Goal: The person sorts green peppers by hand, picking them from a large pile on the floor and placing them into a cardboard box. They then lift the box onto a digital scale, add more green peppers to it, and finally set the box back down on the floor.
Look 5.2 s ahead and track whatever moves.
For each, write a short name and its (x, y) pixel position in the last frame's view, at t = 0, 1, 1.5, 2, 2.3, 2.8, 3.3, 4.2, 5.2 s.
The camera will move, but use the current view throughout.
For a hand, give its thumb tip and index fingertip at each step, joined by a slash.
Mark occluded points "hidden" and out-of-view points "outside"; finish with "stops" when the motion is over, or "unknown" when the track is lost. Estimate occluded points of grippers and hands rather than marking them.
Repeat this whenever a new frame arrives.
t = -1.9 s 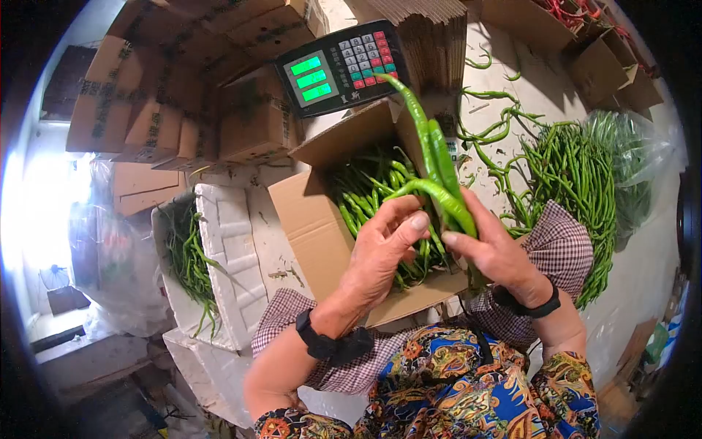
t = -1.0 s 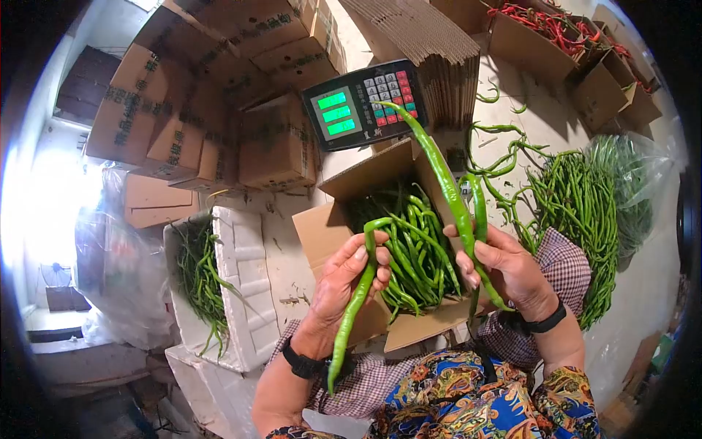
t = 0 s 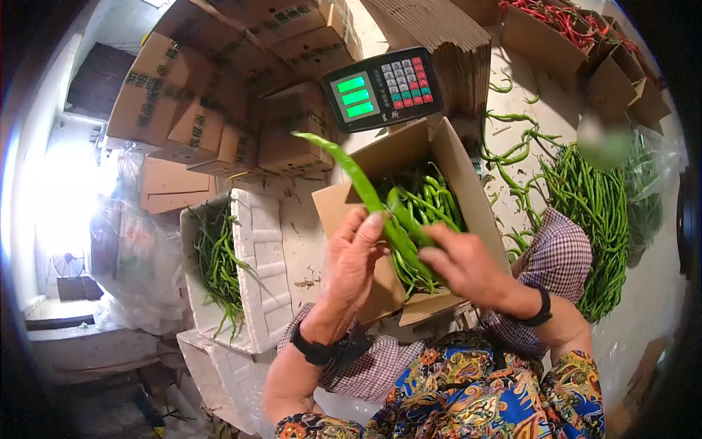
long light green pepper: (371, 200) (330, 235) (377, 232) (410, 225) (418, 224) (427, 227) (419, 238) hidden (415, 228)
slim green pepper: (411, 225) (429, 207) (449, 223) (449, 223) (449, 223) (449, 223) (440, 222) hidden hidden
curved green pepper: hidden hidden hidden hidden hidden hidden hidden (423, 210) (371, 255)
left hand: (385, 222)/(392, 216) (327, 254)/(345, 247) (379, 238)/(386, 245) (409, 220)/(410, 231) (411, 207)/(412, 220) (410, 213)/(407, 208) (410, 232)/(403, 223) (423, 220)/(422, 212) (386, 274)/(378, 276)
right hand: (426, 258)/(421, 227) (418, 192)/(430, 187) (429, 322)/(432, 302) (475, 304)/(466, 278) (470, 286)/(480, 276) (481, 270)/(484, 255) (469, 271)/(467, 261) (458, 276)/(458, 257) (434, 278)/(421, 267)

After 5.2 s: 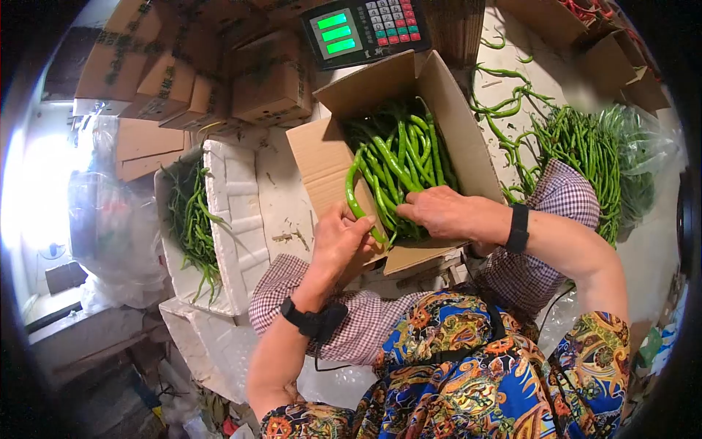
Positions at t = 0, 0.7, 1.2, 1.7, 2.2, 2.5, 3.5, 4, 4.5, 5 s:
curved green pepper: (352, 198) (373, 187) (375, 196) (375, 196) (375, 196) (375, 196) (375, 196) hidden hidden hidden
long thin green pepper: hidden (392, 208) (402, 212) (395, 263) (422, 274) (427, 279) (429, 207) (377, 167) (402, 168) (409, 171)
left hand: (369, 217)/(360, 220) (383, 219)/(369, 214) (393, 251)/(384, 251) (369, 344)/(364, 335) (365, 389)/(362, 382) (375, 378)/(369, 371) (403, 308)/(399, 291) (390, 216)/(391, 218) (396, 219)/(402, 211) (397, 213)/(392, 201)
right hand: (423, 223)/(407, 211) (444, 225)/(427, 223) (440, 227)/(436, 222) (405, 265)/(397, 252) (440, 301)/(420, 289) (440, 301)/(423, 288) (446, 263)/(430, 245) (478, 233)/(472, 219) (496, 291)/(490, 273) (589, 229)/(584, 230)

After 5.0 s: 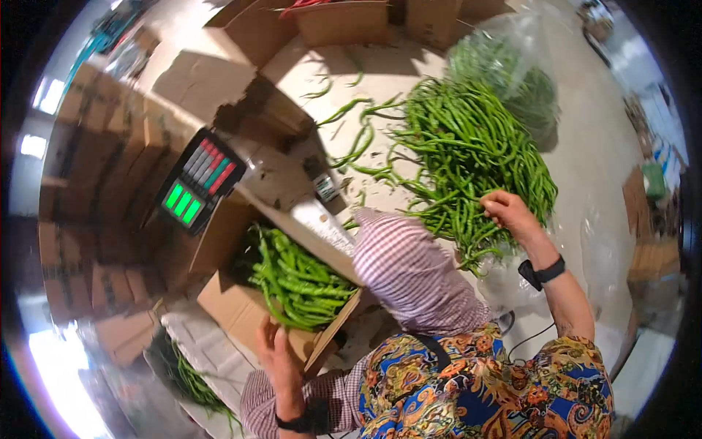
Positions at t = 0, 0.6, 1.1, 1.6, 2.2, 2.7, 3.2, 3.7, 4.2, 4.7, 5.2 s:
bunch of green peppers: hidden (480, 216) (471, 211) (481, 217) (528, 216) (368, 261) (292, 255) (277, 237) (265, 276) (288, 226) (281, 231)
long tapered green pepper: hidden hidden hidden hidden hidden (265, 270) (222, 310) (260, 311) hidden hidden hidden
long wavy green pepper: hidden hidden hidden hidden hidden hidden hidden (242, 229) (231, 274) (246, 299) (269, 266)
arched green pepper: hidden hidden hidden hidden hidden hidden hidden (238, 194) (234, 261) (254, 182) (250, 188)
curled green pepper: hidden hidden hidden hidden hidden hidden hidden hidden (259, 297) (271, 211) (262, 220)
left hand: (280, 328)/(277, 318) (309, 321)/(309, 313) (318, 318)/(318, 309) (330, 320)/(332, 310) (400, 332)/(405, 317) (323, 297)/(331, 272) (230, 311)/(239, 300) (256, 311)/(258, 297) (249, 291)/(258, 282) (243, 302)/(248, 281) (267, 265)/(270, 251)
right hand: (486, 201)/(484, 204) (454, 226)/(472, 202) (456, 219)/(470, 203) (476, 225)/(475, 223) (526, 228)/(525, 210) (380, 319)/(390, 246) (289, 277)/(285, 244) (274, 246)/(268, 230) (266, 305)/(257, 279) (280, 240)/(279, 224) (273, 245)/(271, 226)

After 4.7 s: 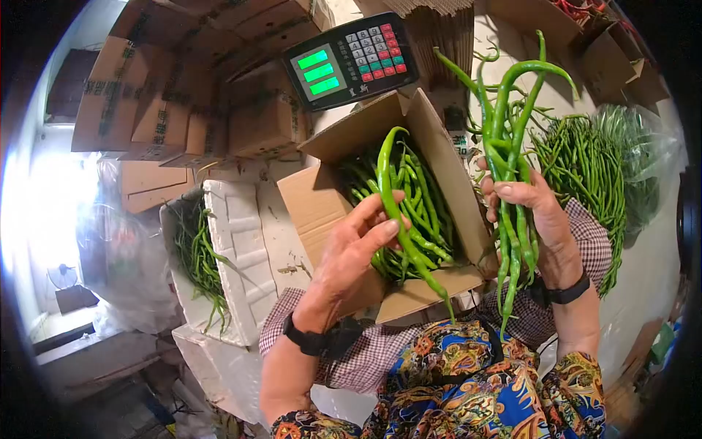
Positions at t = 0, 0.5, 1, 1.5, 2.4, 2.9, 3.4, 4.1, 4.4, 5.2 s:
bunch of green peppers: (509, 176) (509, 177) (511, 179) (481, 196) (502, 179) (464, 199) (486, 210) (523, 190) (519, 200) (468, 205)
long wavy green pepper: (395, 219) (431, 195) (433, 193) (436, 192) (444, 190) hidden hidden hidden hidden hidden
long straight green pepper: (521, 126) (521, 120) (521, 129) (483, 156) (365, 184) (377, 230) hidden hidden hidden hidden
arched green pepper: (500, 110) (497, 113) (501, 121) (463, 141) (485, 123) (443, 160) (345, 189) (415, 171) (423, 182) hidden
curled green pepper: (499, 148) (489, 151) (492, 149) (456, 177) (488, 150) (447, 180) (461, 195) (502, 168) (498, 173) (433, 200)
left hand: (396, 222)/(398, 198) (435, 194)/(431, 179) (433, 201)/(424, 192) (453, 196)/(449, 176) (404, 230)/(398, 217) (459, 241)/(444, 224) (385, 225)/(379, 209) (424, 205)/(407, 204) (436, 200)/(419, 200) (436, 200)/(438, 199)
right hand: (504, 186)/(485, 164) (503, 187)/(484, 162) (505, 189)/(491, 169) (469, 220)/(458, 185) (501, 167)/(487, 153) (455, 206)/(451, 166) (470, 214)/(458, 193) (512, 188)/(503, 157) (509, 191)/(497, 164) (465, 214)/(448, 175)

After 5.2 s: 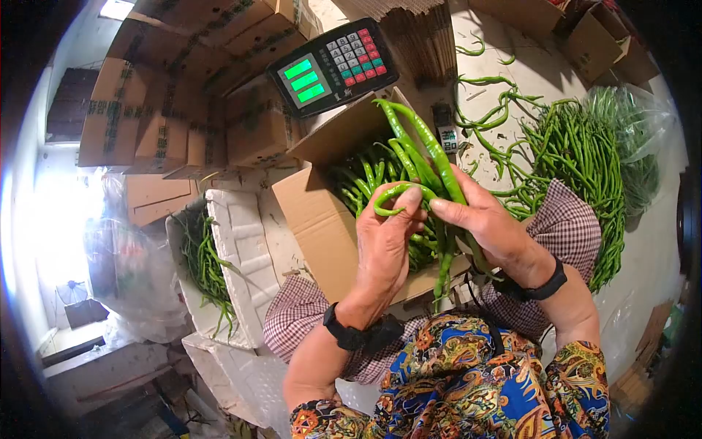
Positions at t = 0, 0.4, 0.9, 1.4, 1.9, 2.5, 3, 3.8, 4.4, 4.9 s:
bunch of green peppers: (441, 192) (481, 177) (452, 180) (471, 180) (453, 170) (392, 182) (404, 202) hidden hidden hidden
curled green pepper: (408, 190) (344, 192) (393, 177) (393, 177) (393, 177) hidden hidden hidden hidden hidden
slender green pepper: hidden hidden (438, 196) (354, 222) (375, 210) (365, 206) hidden hidden hidden hidden
bent light green pepper: hidden (480, 238) (448, 237) (465, 249) (446, 235) (339, 230) (357, 237) hidden hidden hidden
left hand: (410, 190)/(414, 189) (327, 187)/(339, 185) (435, 236)/(430, 231) (362, 248)/(376, 243) (385, 240)/(377, 229) (342, 236)/(352, 227) (361, 245)/(351, 229) (372, 197)/(352, 170) (392, 201)/(365, 176) (392, 180)/(375, 163)
right hand: (437, 200)/(421, 165) (474, 156)/(462, 147) (442, 183)/(428, 162) (454, 169)/(446, 165) (438, 167)/(427, 159) (400, 213)/(400, 209) (400, 258)/(408, 236) (407, 262)/(385, 255) (420, 221)/(415, 212) (400, 218)/(412, 209)

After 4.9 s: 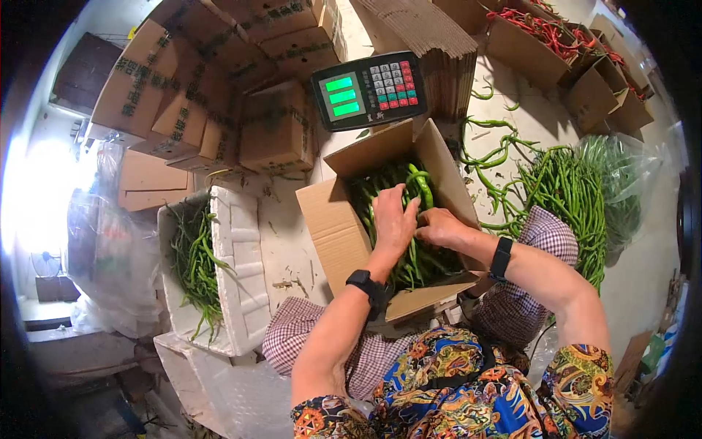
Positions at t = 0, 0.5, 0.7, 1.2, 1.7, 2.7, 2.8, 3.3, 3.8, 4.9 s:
thick curved green pepper: (423, 189) (427, 192) (437, 199) (445, 235) hidden hidden hidden hidden hidden hidden
bunch of green peppers: hidden hidden hidden hidden hidden (534, 258) (534, 258) (531, 259) (520, 264) (627, 255)
left hand: (415, 198)/(402, 182) (419, 201)/(410, 194) (414, 204)/(411, 194) (430, 248)/(445, 237) (442, 262)/(442, 252) (459, 273)/(459, 265) (455, 273)/(455, 265) (453, 271)/(452, 262) (455, 271)/(453, 262) (548, 281)/(553, 271)
right hand: (415, 235)/(424, 229) (429, 255)/(428, 240) (478, 246)/(469, 237) (582, 228)/(577, 226) (550, 292)/(548, 295) (516, 271)/(525, 253) (520, 263)/(528, 244) (523, 265)/(531, 252) (515, 270)/(517, 260) (640, 241)/(632, 232)

